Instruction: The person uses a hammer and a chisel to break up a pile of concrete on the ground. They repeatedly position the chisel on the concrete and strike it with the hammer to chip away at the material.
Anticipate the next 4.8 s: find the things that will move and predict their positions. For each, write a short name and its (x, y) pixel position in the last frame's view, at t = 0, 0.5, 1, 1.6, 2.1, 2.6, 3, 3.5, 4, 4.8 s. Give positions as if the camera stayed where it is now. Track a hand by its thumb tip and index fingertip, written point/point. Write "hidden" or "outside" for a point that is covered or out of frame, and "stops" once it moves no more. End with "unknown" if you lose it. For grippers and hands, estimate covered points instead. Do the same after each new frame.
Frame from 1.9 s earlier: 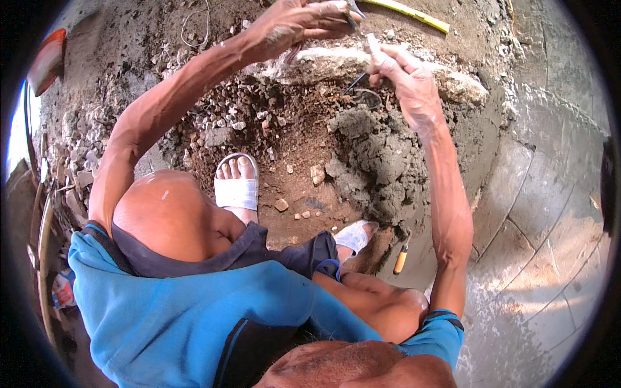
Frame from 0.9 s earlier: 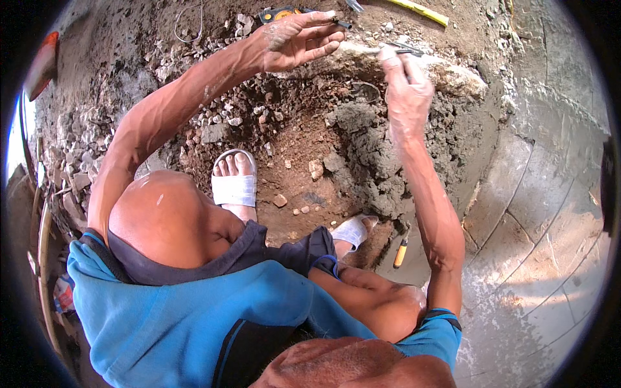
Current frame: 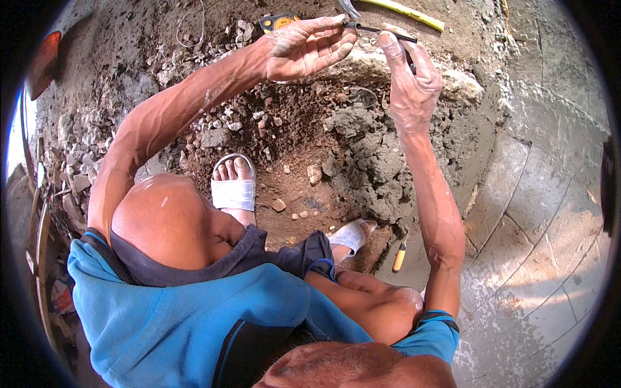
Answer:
black pen with white end: (350, 25) (352, 26) (353, 21) (352, 33) (346, 42) (359, 109) (369, 123) (349, 98) (370, 68) (352, 60)
left hand: (337, 21)/(346, 29) (337, 21)/(349, 29) (338, 19)/(349, 25) (354, 31)/(358, 37) (351, 46)/(355, 48) (343, 105)/(365, 72) (360, 127)/(366, 114) (338, 99)/(340, 97) (361, 40)/(367, 47) (346, 49)/(353, 53)
right hand: (384, 43)/(386, 34) (385, 42)/(387, 33) (380, 64)/(390, 43) (390, 69)/(394, 59) (385, 77)/(383, 66) (381, 125)/(378, 112) (380, 135)/(375, 125) (395, 140)/(389, 128) (391, 113)/(386, 114) (378, 90)/(366, 94)

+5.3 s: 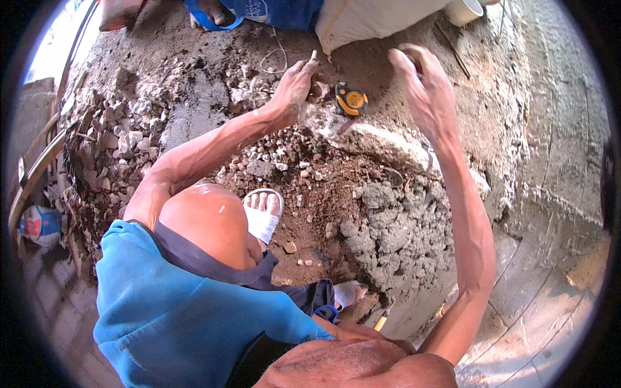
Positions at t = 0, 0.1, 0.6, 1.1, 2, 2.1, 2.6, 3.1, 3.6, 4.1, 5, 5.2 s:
black pen with white end: (312, 58) (306, 45) (287, 33) hidden hidden hidden hidden hidden hidden hidden hidden hidden
yellow-handled claw hammer: hidden hidden hidden hidden (446, 310) (449, 312) (444, 297) (443, 330) (446, 320) (449, 282) (444, 278) (444, 316)
thin metal chisel: (452, 49) (452, 49) (452, 49) hidden hidden hidden (481, 264) (473, 235) (471, 225) (471, 209) (464, 212) (467, 212)
left hand: (315, 61)/(323, 71) (311, 50)/(315, 55) (276, 24)/(284, 26) (306, 35)/(297, 21) (448, 47)/(455, 43) (475, 81)/(477, 75) (479, 251)/(478, 249) (473, 223)/(471, 221) (473, 212)/(470, 213) (473, 198)/(471, 202) stops
right hand: (398, 54)/(404, 52) (355, 19)/(368, 14) outside outside/(360, 1) (443, 305)/(435, 306) (447, 306)/(438, 306) (445, 285)/(441, 277) (437, 327)/(434, 306) (441, 312)/(435, 303) (451, 274)/(442, 268) (445, 266)/(437, 261) (449, 313)/(443, 306)

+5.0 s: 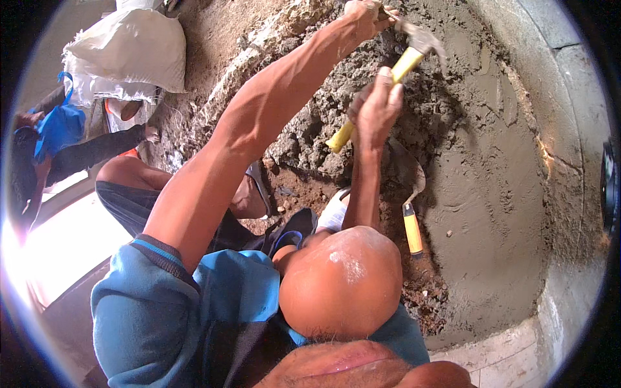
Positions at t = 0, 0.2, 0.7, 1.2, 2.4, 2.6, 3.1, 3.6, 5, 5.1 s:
yellow-handled claw hammer: (388, 85) (476, 140) (500, 164) (495, 154) (387, 32) (472, 55) (492, 61) (515, 89) (516, 119) (516, 137)
thin metal chisel: (385, 12) (384, 8) (385, 6) (376, 0) outside outside outside outside outside outside
left hand: (375, 0)/(380, 4) outside outside outside outside outside outside outside outside outside
right hand: (393, 72)/(382, 82) (501, 129)/(470, 126) (514, 151)/(490, 146) (530, 166)/(506, 152) (377, 37)/(382, 44) (477, 24)/(463, 24) (489, 18)/(471, 29) (536, 58)/(486, 42) (563, 124)/(518, 105) (580, 161)/(535, 127)

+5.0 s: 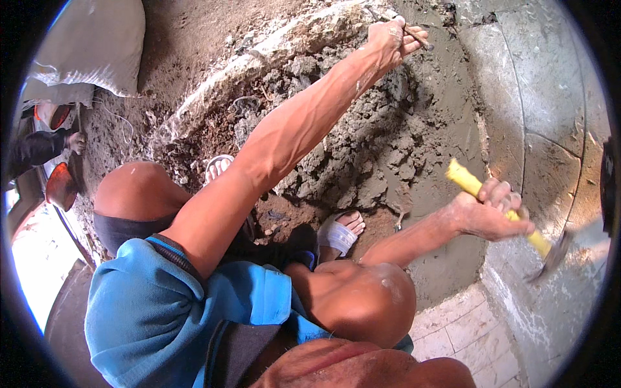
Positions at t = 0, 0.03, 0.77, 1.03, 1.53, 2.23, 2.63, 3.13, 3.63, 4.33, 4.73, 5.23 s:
yellow-handled claw hammer: (506, 213) (503, 221) (426, 163) (420, 193) (413, 233) (412, 210) (416, 212) (406, 198) (397, 195) (453, 200) (443, 152) (455, 171)
thin metal chisel: (402, 26) (408, 30) (384, 27) (387, 23) (393, 16) (399, 9) (403, 25) (407, 49) (401, 47) (406, 38) stops
left hand: (405, 22)/(413, 27) (408, 23)/(416, 28) (396, 27)/(402, 33) outside outside (397, 16)/outside outside (413, 54)/(418, 61) (407, 46)/(411, 55) (412, 37)/(418, 46) (412, 35)/(423, 48) (415, 35)/(425, 47)
right hand: (527, 223)/(510, 207) (530, 239)/(514, 220) (436, 156)/(418, 162) (432, 186)/(413, 193) (419, 232)/(402, 235) (416, 212)/(400, 217) (421, 212)/(404, 217) (413, 194)/(394, 201) (405, 189)/(385, 198) (471, 203)/(446, 193) (450, 146)/(428, 151) (474, 163)/(457, 161)

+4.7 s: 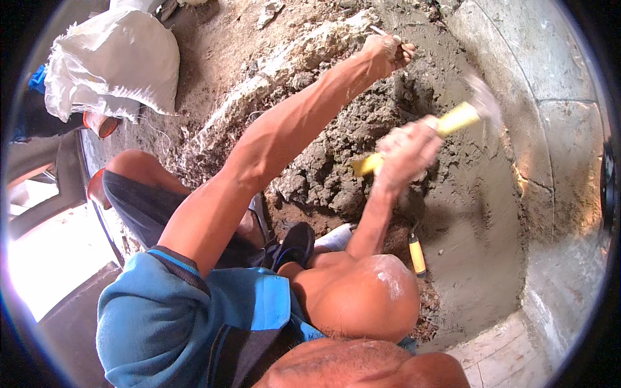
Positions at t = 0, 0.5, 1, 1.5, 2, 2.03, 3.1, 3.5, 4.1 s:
yellow-handled claw hammer: (432, 131) (452, 151) (475, 178) (479, 188) (468, 192) (451, 176) (414, 168) (415, 182) (436, 181)
thin metal chisel: (392, 40) (392, 40) (393, 40) (393, 40) (393, 40) (395, 39) (363, 66) (358, 59) (356, 50)
left hand: (397, 36)/(410, 46) (400, 36)/(412, 45) (401, 39)/(412, 46) (401, 38)/(413, 45) (402, 39)/(412, 46) (401, 38)/(410, 47) (369, 66)/(379, 73) (365, 56)/(376, 63) (365, 50)/(370, 53)
right hand: (436, 122)/(416, 134) (470, 137)/(453, 140) (506, 170)/(479, 164) (505, 188)/(486, 183) (491, 191)/(473, 184) (463, 163)/(446, 159) (428, 157)/(408, 170) (433, 171)/(410, 177) (459, 168)/(436, 166)

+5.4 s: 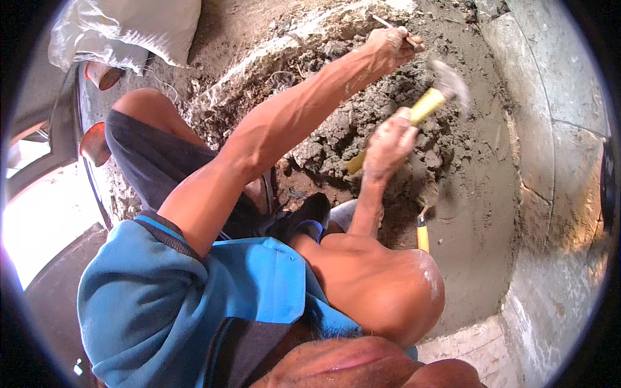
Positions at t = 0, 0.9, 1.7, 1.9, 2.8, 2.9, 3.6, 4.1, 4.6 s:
yellow-handled claw hammer: (405, 124) (385, 112) (497, 209) (385, 115) (381, 110) (432, 132) (463, 195) (456, 190) (457, 178)
thin metal chisel: (397, 32) (390, 30) (388, 28) (389, 28) (382, 32) (382, 31) (380, 37) (411, 55) (412, 44)
left hand: (404, 33)/(409, 36) (400, 30)/(405, 35) (397, 23)/(407, 32) (393, 22)/(402, 28) (385, 25)/(394, 32) (386, 25)/(395, 35) (394, 42)/(400, 50) (414, 50)/(420, 64) (419, 42)/(427, 49)
right hand: (407, 116)/(391, 122) (380, 105)/(377, 110) (502, 183)/(475, 167) (385, 107)/(375, 109) (380, 101)/(364, 111) (443, 122)/(419, 123) (489, 199)/(465, 188) (482, 189)/(457, 184) (482, 176)/(452, 174)

